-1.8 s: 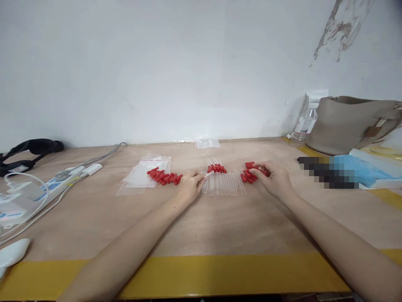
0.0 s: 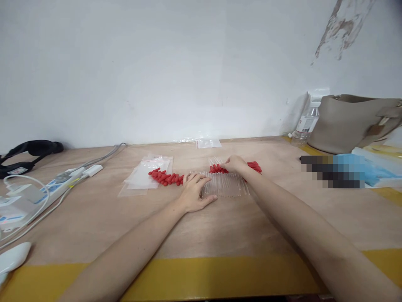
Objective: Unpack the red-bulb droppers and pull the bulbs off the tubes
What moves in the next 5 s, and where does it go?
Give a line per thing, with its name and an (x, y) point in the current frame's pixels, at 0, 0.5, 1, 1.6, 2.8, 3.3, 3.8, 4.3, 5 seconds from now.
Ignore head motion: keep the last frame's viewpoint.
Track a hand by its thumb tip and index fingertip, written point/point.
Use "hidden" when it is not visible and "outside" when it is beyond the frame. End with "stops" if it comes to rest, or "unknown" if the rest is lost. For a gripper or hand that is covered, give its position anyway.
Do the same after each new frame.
red rubber bulb: (225, 170) (229, 172) (236, 194) (235, 196) (259, 164) (253, 164) stops
clear dropper tube: hidden (218, 168) (223, 193) (223, 194) (211, 181) hidden hidden hidden hidden
red rubber bulb: hidden hidden hidden hidden (227, 170) (227, 170) (226, 170) (234, 169) (226, 201)
clear dropper tube: hidden hidden hidden hidden hidden hidden hidden (223, 165) (217, 201)
left hand: (217, 198)/(213, 180) (209, 183)/(214, 172) (218, 194)/(222, 192) (217, 193)/(216, 194) (231, 196)/(226, 184) (206, 179)/(207, 175) (204, 178)/(205, 174) (207, 180)/(207, 169) (214, 202)/(215, 201)
right hand: (219, 166)/(225, 168) (230, 173)/(234, 175) (229, 197)/(227, 190) (234, 193)/(232, 191) (256, 163)/(258, 163) (259, 158)/(258, 160) (225, 169)/(229, 169) (228, 169)/(226, 165) (223, 202)/(223, 204)

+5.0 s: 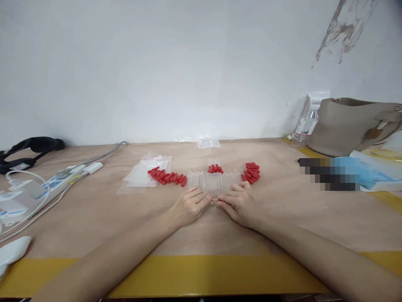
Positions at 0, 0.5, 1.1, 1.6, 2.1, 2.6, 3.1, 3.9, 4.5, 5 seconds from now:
red rubber bulb: (222, 200) (221, 202) (254, 157) (255, 159) (249, 164) stops
clear dropper tube: (214, 200) (213, 203) (195, 170) (198, 183) hidden hidden hidden hidden hidden hidden
red rubber bulb: hidden hidden hidden hidden hidden (221, 170) (220, 169) (222, 193) (220, 197) (244, 176)
clear dropper tube: hidden hidden hidden hidden hidden hidden hidden (213, 193) (213, 196) (197, 174)
left hand: (210, 202)/(212, 201) (210, 204)/(209, 204) (191, 176)/(197, 174) (206, 187)/(205, 180) (203, 183)/(203, 178) (201, 182)/(202, 176) (201, 182)/(201, 176) (206, 192)/(213, 190) (210, 197)/(212, 198) (193, 179)/(197, 178)
right hand: (220, 202)/(219, 203) (224, 202)/(221, 199) (254, 160)/(250, 157) (253, 157)/(255, 158) (253, 158)/(254, 161) (225, 161)/(228, 164) (216, 166)/(220, 169) (222, 194)/(216, 193) (220, 199)/(220, 197) (242, 177)/(240, 175)

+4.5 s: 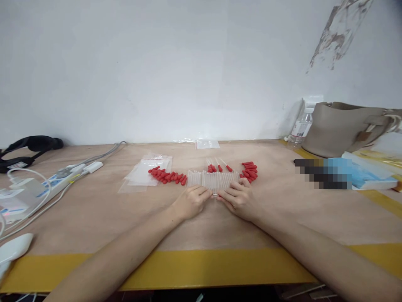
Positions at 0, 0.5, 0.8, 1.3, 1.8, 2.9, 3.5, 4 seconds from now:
red rubber bulb: (220, 195) (243, 175) (255, 160) (262, 158) (254, 162) hidden hidden hidden
clear dropper tube: (214, 195) (198, 173) (197, 178) hidden hidden hidden hidden hidden
red rubber bulb: (229, 169) (229, 169) (229, 169) (229, 169) (229, 169) (227, 178) (218, 200) (228, 194)
clear dropper tube: (223, 162) (223, 162) (223, 162) (223, 162) (223, 162) (215, 175) (211, 200) (201, 195)
left hand: (210, 196)/(212, 196) (194, 178)/(198, 177) (196, 175)/(201, 174) (209, 189)/(208, 178) (205, 186)/(205, 179) (204, 184)/(209, 174) (207, 202)/(207, 201) (195, 195)/(196, 195)
right hand: (220, 197)/(220, 195) (241, 176)/(239, 174) (253, 163)/(249, 159) (261, 160)/(262, 158) (252, 159)/(252, 161) (220, 177)/(219, 175) (218, 202)/(219, 203) (230, 191)/(228, 190)

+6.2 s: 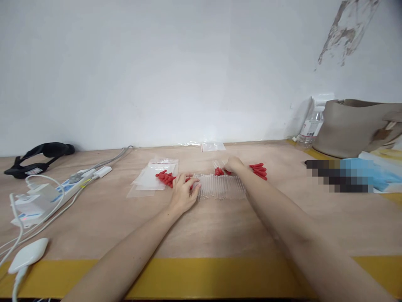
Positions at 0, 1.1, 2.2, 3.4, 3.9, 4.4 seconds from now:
red rubber bulb: hidden (216, 200) (172, 168) (171, 177) hidden hidden
clear dropper tube: hidden (223, 200) (236, 171) (243, 183) hidden hidden
left hand: (199, 184)/(199, 181) (218, 201)/(219, 197) (172, 168)/(176, 170) (180, 174)/(180, 171) (187, 178)/(188, 177) (196, 181)/(195, 176)

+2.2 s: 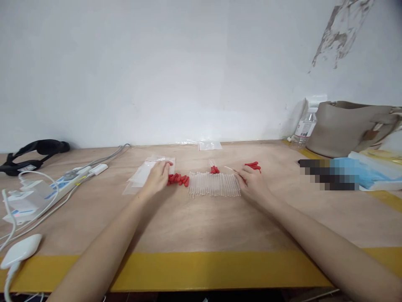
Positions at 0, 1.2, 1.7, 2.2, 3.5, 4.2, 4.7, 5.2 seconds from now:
red rubber bulb: (168, 166) (167, 175) hidden hidden hidden hidden hidden hidden
clear dropper tube: (231, 169) (237, 181) hidden hidden hidden hidden hidden hidden
red rubber bulb: (217, 170) (217, 170) (217, 170) (217, 165) (210, 202) (161, 164) (154, 169) (162, 170)
clear dropper tube: hidden hidden (214, 163) hidden (218, 202) (242, 175) (239, 181) (239, 184)
left hand: (168, 166)/(172, 168) (176, 172)/(176, 169) (183, 176)/(184, 175) (192, 178)/(191, 174) (212, 201)/(207, 209) (161, 166)/(164, 163) (163, 166)/(159, 166) (169, 167)/(168, 169)
right hand: (237, 174)/(232, 173) (231, 171)/(230, 174) (215, 173)/(218, 171) (208, 166)/(210, 173) (225, 203)/(224, 203) (244, 174)/(241, 178) (237, 180)/(237, 181) (233, 169)/(229, 170)

